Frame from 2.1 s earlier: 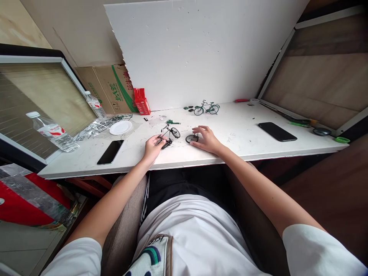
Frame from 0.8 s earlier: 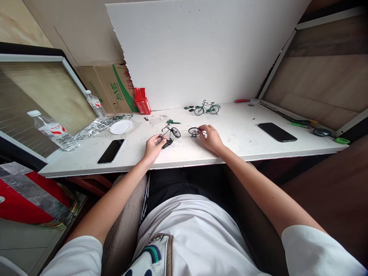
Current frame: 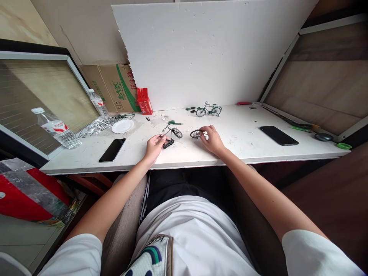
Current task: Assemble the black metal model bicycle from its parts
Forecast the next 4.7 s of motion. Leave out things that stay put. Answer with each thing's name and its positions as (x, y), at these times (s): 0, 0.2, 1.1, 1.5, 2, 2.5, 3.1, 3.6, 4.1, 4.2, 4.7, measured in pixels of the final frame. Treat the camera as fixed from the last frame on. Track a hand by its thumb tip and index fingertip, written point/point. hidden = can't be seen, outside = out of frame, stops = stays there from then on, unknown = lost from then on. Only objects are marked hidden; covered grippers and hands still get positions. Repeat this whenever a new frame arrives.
black model bicycle frame with front wheel: (170, 136) (170, 136) (170, 136) (170, 136) (170, 137) (170, 137) (171, 137) (176, 140) (177, 140) (176, 140) (175, 138)

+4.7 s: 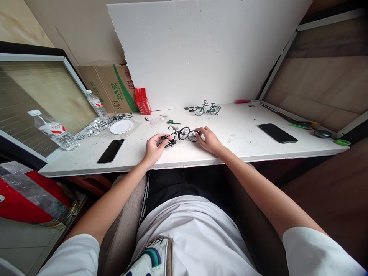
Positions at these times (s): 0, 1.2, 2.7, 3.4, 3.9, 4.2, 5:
black model bicycle frame with front wheel: (173, 137) (174, 123) (158, 133) (159, 134) (158, 135) stops
black spoked model wheel: (193, 136) (173, 138) (182, 144) stops
left hand: (170, 138)/(167, 135) (169, 126)/(167, 124) (155, 134)/(154, 132) (157, 135)/(153, 134) (158, 131)/(157, 128) (183, 148)/(182, 141) (185, 151)/(185, 142)
right hand: (196, 134)/(194, 131) (176, 139)/(180, 136) (206, 133)/(204, 135) (203, 135)/(203, 136) (193, 135)/(194, 136) (187, 139)/(187, 139) (183, 144)/(182, 145)

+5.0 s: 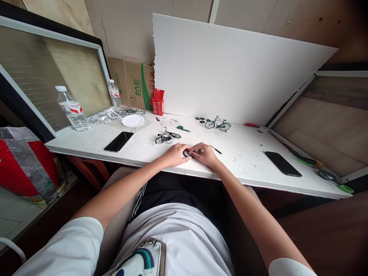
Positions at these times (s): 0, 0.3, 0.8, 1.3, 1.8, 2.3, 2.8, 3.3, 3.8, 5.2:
right hand: (190, 152)/(189, 152) (195, 153)/(189, 152) stops

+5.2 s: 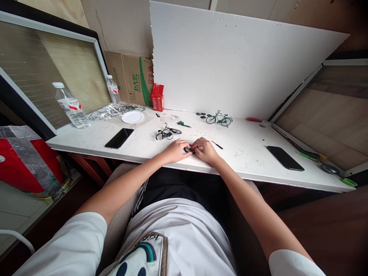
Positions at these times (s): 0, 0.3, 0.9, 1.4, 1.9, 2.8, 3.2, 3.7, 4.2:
black model bicycle frame with front wheel: (167, 133) (167, 133) (167, 133) (167, 133) (169, 132) (171, 132) (185, 125) (190, 126) (190, 125)
left hand: (192, 154)/(191, 151) (191, 154)/(191, 150) (192, 153)/(191, 151) (192, 152)/(192, 151) (167, 129)/(161, 121) (171, 140)/(165, 135) (182, 134)/(178, 129) (190, 135)/(185, 130) (190, 134)/(185, 129)
right hand: (197, 148)/(191, 151) (197, 148)/(191, 151) (197, 146)/(191, 149) (196, 147)/(191, 150) (196, 147)/(191, 148) (196, 146)/(192, 147) (193, 137)/(191, 135) (195, 135)/(194, 133) (195, 133)/(194, 133)

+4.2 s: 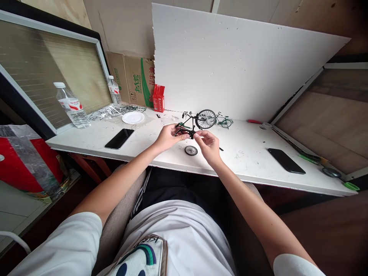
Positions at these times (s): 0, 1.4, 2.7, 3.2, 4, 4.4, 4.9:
left hand: (191, 136)/(186, 130) (191, 132)/(189, 131) (188, 130)/(187, 128) (186, 129)/(187, 127) (188, 130)/(190, 131) (187, 130)/(188, 132) (190, 132)/(189, 131)
right hand: (195, 135)/(195, 135) (193, 138)/(190, 137) (192, 142)/(189, 141) (192, 141)/(190, 139) (190, 143)/(189, 143) (187, 146)/(187, 142) (189, 143)/(188, 140)

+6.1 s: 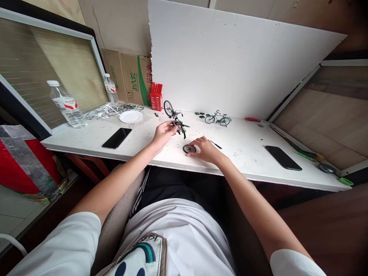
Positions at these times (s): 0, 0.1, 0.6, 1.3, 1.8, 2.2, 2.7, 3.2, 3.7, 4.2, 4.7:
black model bicycle frame with front wheel: (177, 121) (176, 121) (177, 123) (177, 123) (177, 124) (178, 127) stops
black spoked model wheel: (189, 149) (189, 149) (190, 146) (191, 143) (192, 136) stops
left hand: (179, 126)/(176, 122) (179, 126)/(176, 123) (181, 128)/(177, 125) (181, 128)/(178, 125) (182, 129)/(178, 126) (183, 130)/(179, 128) (186, 133)/(181, 131) (186, 131)/(182, 131) (186, 130)/(183, 131) (188, 134)/(183, 132) (186, 133)/(181, 132)
right hand: (187, 155)/(189, 147) (188, 155)/(189, 147) (190, 147)/(190, 147) (193, 144)/(191, 145) (194, 136)/(195, 136) (194, 137)/(193, 135) (195, 134)/(196, 138) (194, 135)/(196, 137) stops

